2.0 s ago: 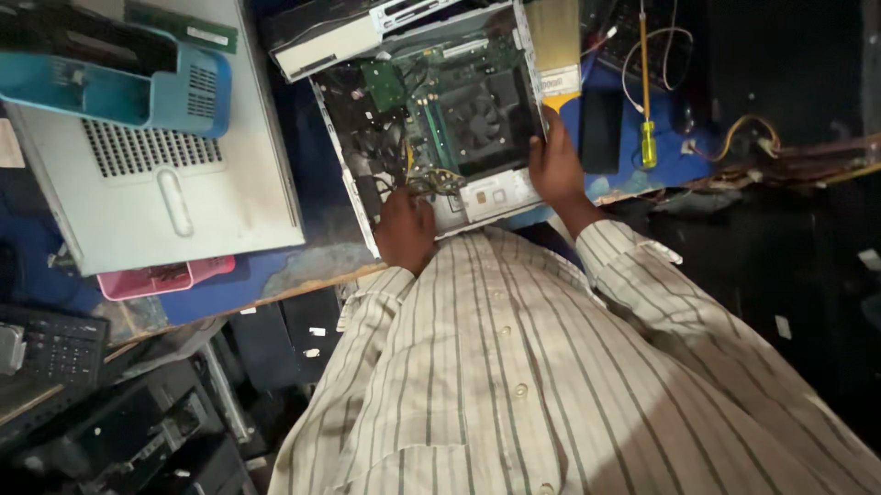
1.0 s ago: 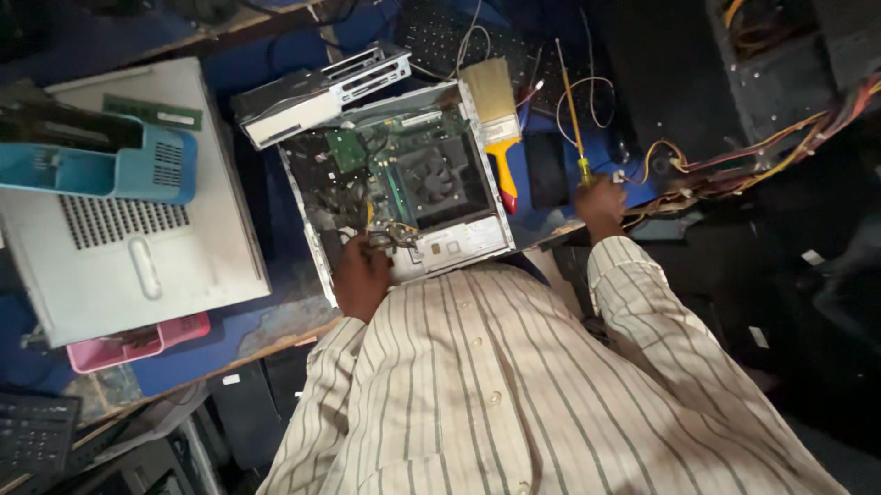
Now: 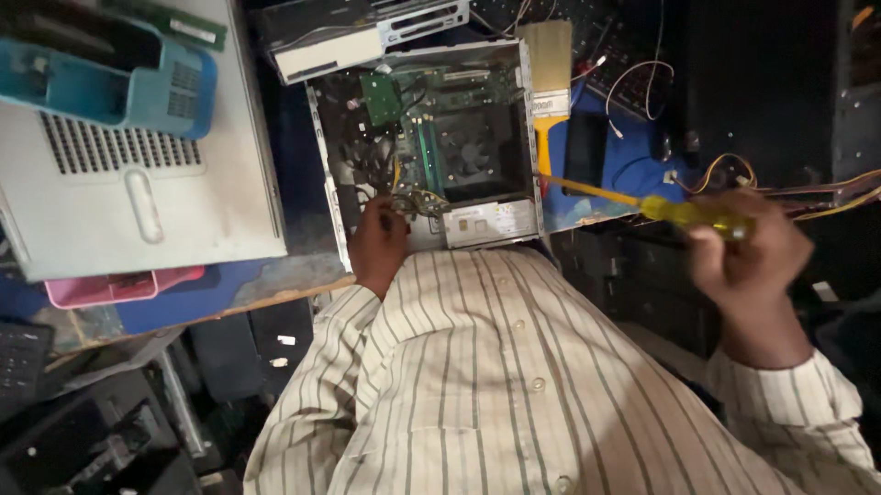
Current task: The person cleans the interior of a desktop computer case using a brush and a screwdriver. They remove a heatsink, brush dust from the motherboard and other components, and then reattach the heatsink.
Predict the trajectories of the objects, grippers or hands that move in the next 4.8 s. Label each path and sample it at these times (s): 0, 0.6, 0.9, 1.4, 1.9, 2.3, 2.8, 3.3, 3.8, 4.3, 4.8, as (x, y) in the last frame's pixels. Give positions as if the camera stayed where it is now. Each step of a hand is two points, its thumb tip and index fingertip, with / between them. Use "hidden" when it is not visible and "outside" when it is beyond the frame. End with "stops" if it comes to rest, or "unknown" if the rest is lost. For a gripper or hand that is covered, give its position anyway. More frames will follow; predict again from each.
yellow screwdriver: (641, 205) (591, 197) (586, 194) (574, 180) (534, 187) (547, 168) (542, 169) (538, 145) (521, 164) (513, 150) (505, 137)
left hand: (398, 216)/(390, 201) (400, 218)/(391, 201) (400, 218)/(391, 201) (407, 214)/(401, 196) (523, 196)/(530, 178) (532, 176)/(534, 161) (532, 183)/(532, 166) (518, 167)/(521, 150) (518, 175)/(524, 165) (519, 152)/(522, 147) (518, 158)/(523, 156)
right hand: (697, 217)/(716, 203) (618, 203)/(636, 190) (615, 202)/(634, 187) (606, 200)/(619, 170) (549, 201)/(540, 195) (538, 166)/(554, 171) (593, 155)/(599, 174) (550, 134)/(539, 137) (527, 143)/(555, 176) (371, 263)/(350, 208) (368, 266)/(349, 219)

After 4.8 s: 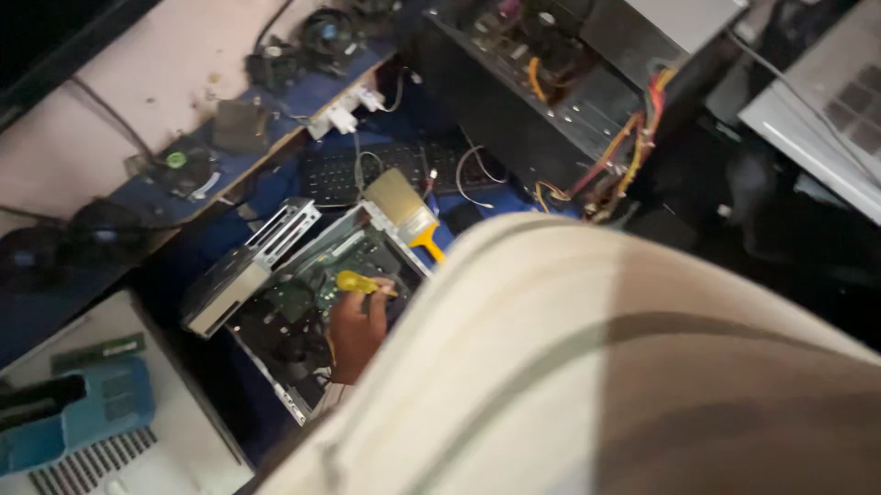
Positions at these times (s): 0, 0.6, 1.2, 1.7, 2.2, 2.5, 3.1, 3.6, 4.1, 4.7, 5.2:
yellow screwdriver: (363, 285) (383, 291) (376, 281) (377, 292) (382, 293) (383, 306) (381, 291) (368, 287) (384, 294) (380, 292) (389, 299)
left hand: (379, 293)/(385, 288) (386, 300)/(390, 289) (387, 295)/(383, 293) (389, 299)/(384, 289) (388, 300)/(382, 300) (393, 314)/(388, 300) (387, 302)/(379, 296) (381, 297)/(380, 289) (388, 305)/(380, 291) (386, 304)/(378, 287) (391, 316)/(390, 302)
right hand: (277, 457)/(245, 430) (264, 457)/(237, 425) (345, 303)/(351, 280) (365, 300)/(399, 293) (354, 303)/(365, 294) (367, 327)/(388, 326) (358, 291)/(374, 302) (341, 289)/(364, 295) (360, 306)/(385, 312) (360, 298)/(358, 289) (379, 319)/(412, 304)

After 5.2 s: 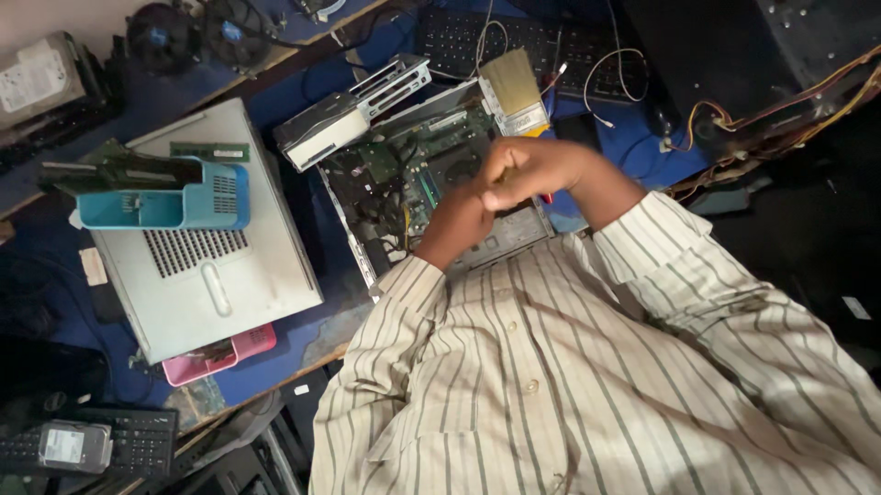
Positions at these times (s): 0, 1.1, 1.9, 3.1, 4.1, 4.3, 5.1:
yellow screwdriver: (498, 183) (491, 171) (486, 157) (496, 196) (487, 171) (487, 173) (471, 161)
left hand: (491, 203)/(494, 187) (493, 188)/(490, 177) (485, 181)/(483, 172) (496, 200)/(498, 178) (486, 188)/(488, 177) (486, 184)/(484, 173) (483, 177)/(474, 169)
right hand: (489, 199)/(526, 194) (485, 154)/(482, 168) (469, 160)/(473, 159) (464, 211)/(497, 215) (501, 171)/(482, 151) (493, 187)/(486, 157) (491, 161)/(479, 142)

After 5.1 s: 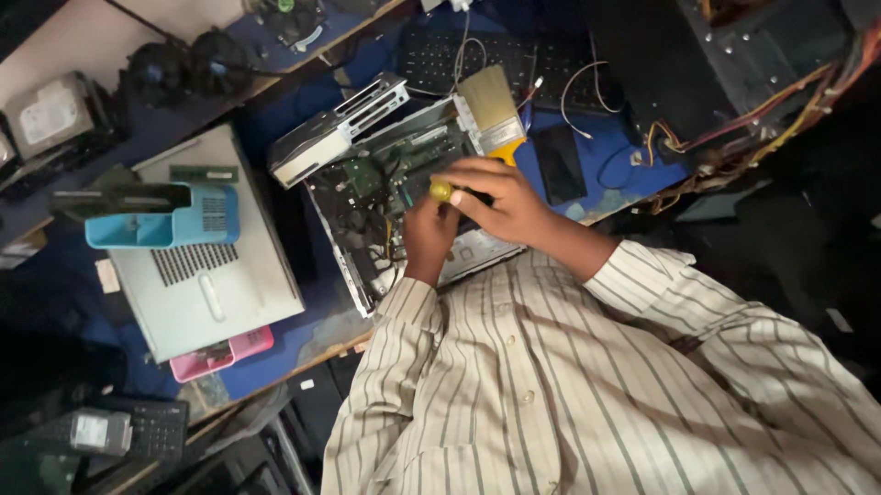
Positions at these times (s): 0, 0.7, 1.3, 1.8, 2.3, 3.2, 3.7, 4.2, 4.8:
left hand: (458, 202)/(449, 194) (456, 208)/(451, 204) (465, 204)/(461, 195) (469, 206)/(461, 194) (460, 210)/(462, 198) (465, 208)/(460, 201) (460, 212)/(456, 206) (464, 213)/(458, 212) (465, 199)/(455, 190)
right hand: (453, 198)/(440, 180) (449, 189)/(431, 183) (460, 189)/(448, 164) (446, 203)/(452, 175) (454, 201)/(444, 167) (447, 200)/(450, 168) (456, 204)/(442, 176) (454, 201)/(442, 177) (444, 209)/(450, 195)

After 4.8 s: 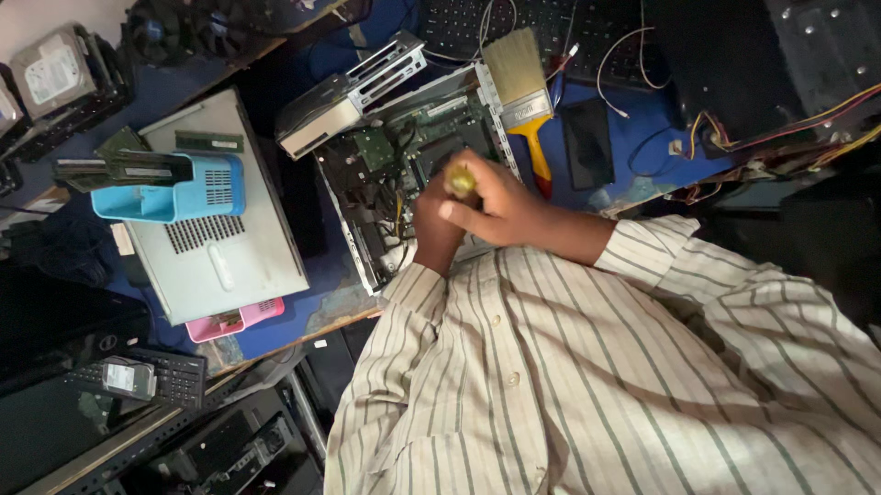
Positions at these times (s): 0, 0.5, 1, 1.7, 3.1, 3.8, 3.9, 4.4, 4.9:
yellow screwdriver: (460, 183) (456, 183) (462, 200) (451, 212) (440, 172) (427, 150) (424, 152) (424, 141) (427, 138)
left hand: (474, 187)/(464, 175) (473, 199)/(460, 181) (475, 201)/(469, 189) (473, 191)/(472, 182) (465, 192)/(460, 190) (443, 179)/(439, 172) (438, 175)/(434, 166) (437, 158)/(438, 152) (440, 157)/(440, 150)
right hand: (446, 205)/(453, 189) (426, 210)/(443, 200) (445, 235)/(477, 219) (419, 243)/(452, 231) (449, 198)/(430, 164) (403, 178)/(405, 171) (404, 166)/(408, 178) (411, 127)/(421, 154) (410, 130)/(422, 155)

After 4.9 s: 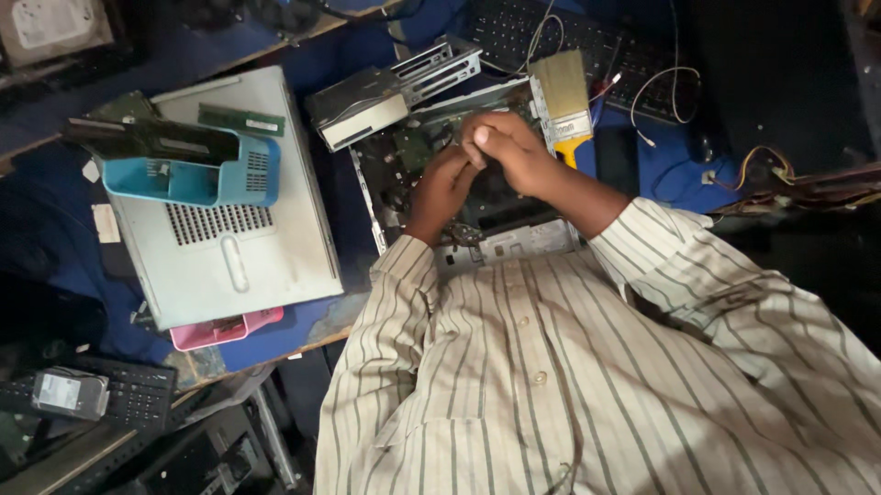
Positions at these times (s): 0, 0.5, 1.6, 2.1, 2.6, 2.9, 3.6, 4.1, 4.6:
yellow screwdriver: (478, 144) (479, 147) (493, 146) (469, 143) (472, 151) (465, 140) (482, 136) (475, 138) (463, 134)
left hand: (480, 166)/(480, 159) (478, 167)/(479, 164) (484, 170)/(484, 152) (477, 163)/(477, 150) (480, 173)/(479, 161) (468, 166)/(466, 151) (481, 167)/(480, 156) (475, 164)/(467, 145) (473, 163)/(472, 152)
right hand: (477, 133)/(478, 160) (477, 133)/(475, 160) (502, 126)/(516, 150) (463, 125)/(458, 140) (451, 148)/(498, 161) (432, 133)/(443, 139) (475, 110)/(490, 148) (450, 143)/(458, 145) (431, 134)/(445, 148)

